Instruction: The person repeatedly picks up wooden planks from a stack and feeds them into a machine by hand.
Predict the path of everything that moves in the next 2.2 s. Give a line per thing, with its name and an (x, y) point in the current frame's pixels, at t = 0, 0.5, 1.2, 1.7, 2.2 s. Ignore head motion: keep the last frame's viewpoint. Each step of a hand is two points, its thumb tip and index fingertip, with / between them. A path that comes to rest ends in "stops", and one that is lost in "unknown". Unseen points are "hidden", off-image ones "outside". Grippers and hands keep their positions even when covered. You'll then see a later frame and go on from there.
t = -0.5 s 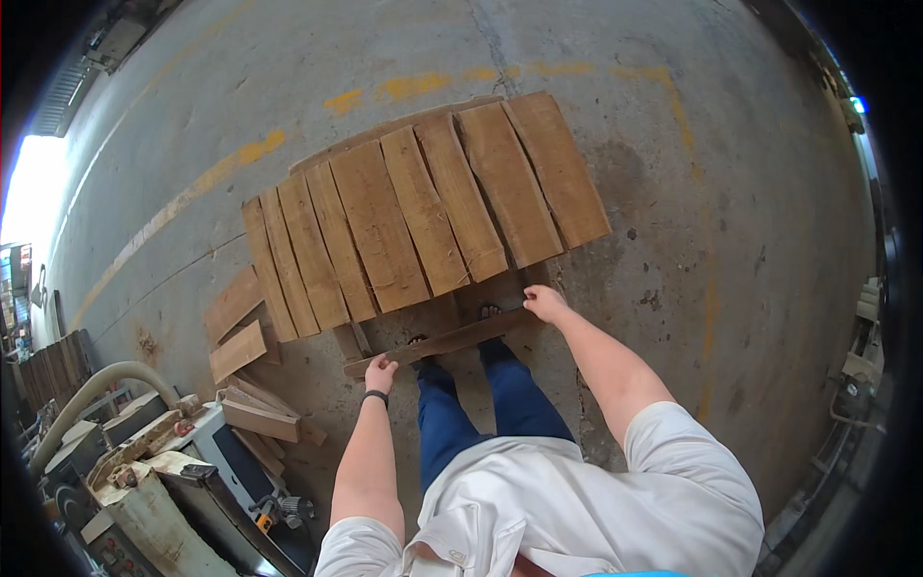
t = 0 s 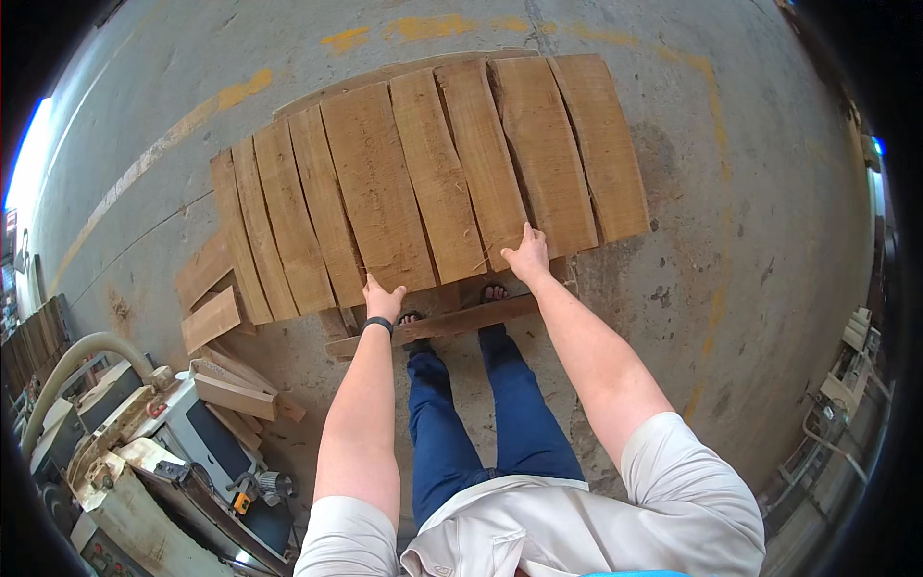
wide wooden plank: (376, 188) (427, 184) (353, 195) (379, 198) (384, 203)
narrower wooden plank: (483, 162) (514, 177) (467, 181) (470, 185) (472, 186)
left hand: (405, 289)/(369, 274) (450, 277)/(428, 267) (355, 284)/(350, 282) (406, 285)/(397, 272) (410, 293)/(404, 277)
right hand: (505, 250)/(530, 220) (510, 268)/(517, 258) (471, 261)/(472, 253) (454, 261)/(460, 251) (477, 260)/(477, 247)

